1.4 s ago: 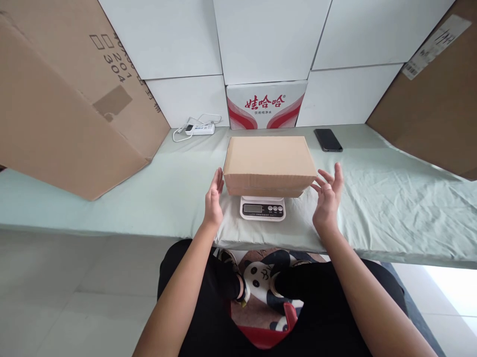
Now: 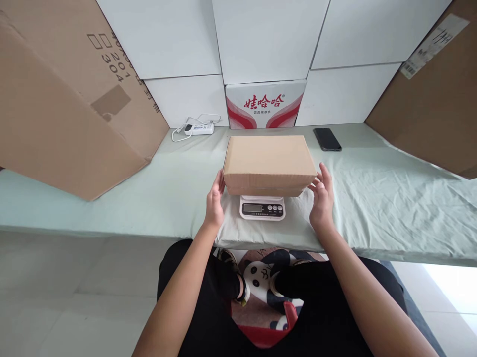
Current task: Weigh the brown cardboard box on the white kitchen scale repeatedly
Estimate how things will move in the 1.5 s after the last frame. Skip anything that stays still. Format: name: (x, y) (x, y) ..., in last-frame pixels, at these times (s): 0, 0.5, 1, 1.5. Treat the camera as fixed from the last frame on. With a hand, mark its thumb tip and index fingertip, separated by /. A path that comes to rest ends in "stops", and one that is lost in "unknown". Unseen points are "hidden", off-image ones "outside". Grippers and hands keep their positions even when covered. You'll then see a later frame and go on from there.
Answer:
small brown cardboard box: (269, 165) (269, 165) (269, 166) (270, 118)
left hand: (212, 189)/(222, 169) (212, 189)/(224, 170) (222, 193)/(230, 170) (227, 142)/(234, 134)
right hand: (317, 182)/(319, 164) (315, 183)/(315, 165) (309, 187)/(309, 166) (300, 140)/(313, 113)

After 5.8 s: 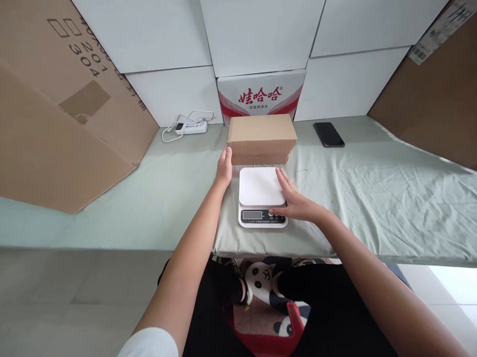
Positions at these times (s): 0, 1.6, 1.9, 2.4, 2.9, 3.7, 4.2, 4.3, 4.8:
small brown cardboard box: (261, 139) (269, 131) (271, 158) (268, 169) stops
left hand: (228, 146)/(235, 141) (226, 160)/(232, 140) (218, 191)/(229, 169) (219, 199)/(231, 178) (200, 194)/(204, 168) (209, 197)/(219, 172) (214, 199)/(225, 173) stops
right hand: (267, 212)/(274, 167) (285, 166)/(312, 129) (291, 190)/(317, 152) (290, 199)/(314, 165) (338, 187)/(370, 157) (311, 196)/(329, 163) (316, 196)/(326, 164) (315, 196)/(324, 163) (311, 190)/(312, 162)

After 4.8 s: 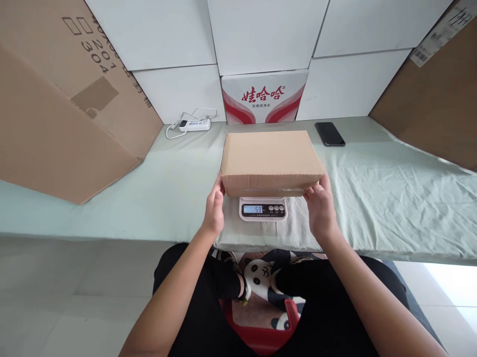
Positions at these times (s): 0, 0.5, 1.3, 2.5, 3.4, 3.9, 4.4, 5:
small brown cardboard box: (271, 163) (273, 120) (263, 134) (262, 136) (273, 161) (270, 163) stops
left hand: (216, 189)/(229, 169) (220, 142)/(232, 132) (230, 137)/(235, 143) unknown

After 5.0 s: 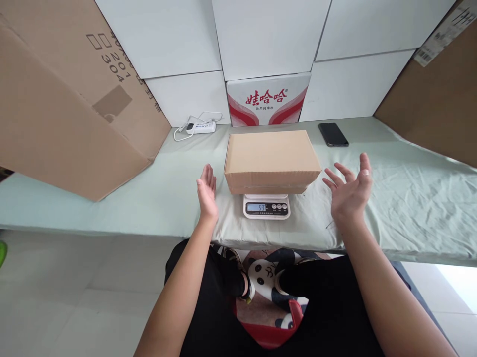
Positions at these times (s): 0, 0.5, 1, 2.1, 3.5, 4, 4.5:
small brown cardboard box: (271, 162) (271, 162) (271, 162) (274, 154) (266, 139) stops
left hand: (193, 177)/(208, 162) (196, 177)/(210, 162) (203, 179)/(215, 163) (221, 178)/(234, 158) (214, 143)/(219, 137) (227, 140)/(238, 138) (232, 141)/(243, 141)
right hand: (364, 168)/(359, 153) (359, 168)/(347, 155) (354, 169)/(342, 156) (309, 175)/(320, 146) (311, 144)/(324, 128) (295, 143)/(298, 129) (291, 144)/(292, 131)

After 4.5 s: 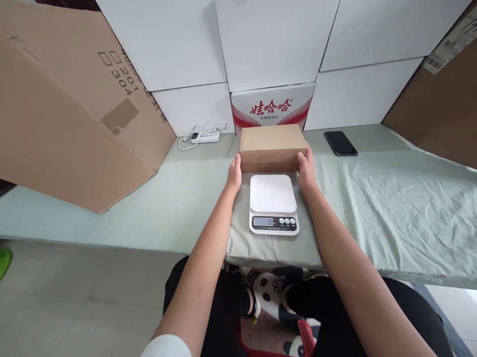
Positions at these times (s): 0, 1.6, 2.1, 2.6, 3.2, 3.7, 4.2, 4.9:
small brown cardboard box: (272, 148) (271, 149) (272, 150) (269, 146) (280, 173) stops
right hand: (297, 154)/(298, 140) (292, 154)/(294, 141) (291, 156)/(296, 142) (290, 155)/(297, 136) (309, 204)/(338, 168) (306, 203)/(333, 168) (305, 200)/(329, 167) (320, 200)/(338, 164)

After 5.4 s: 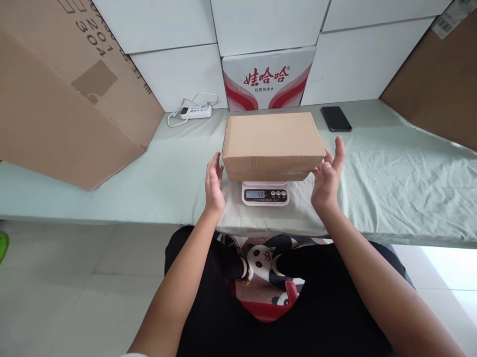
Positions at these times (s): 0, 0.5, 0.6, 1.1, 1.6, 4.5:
small brown cardboard box: (272, 147) (272, 147) (272, 147) (272, 147) (273, 147) (271, 113)

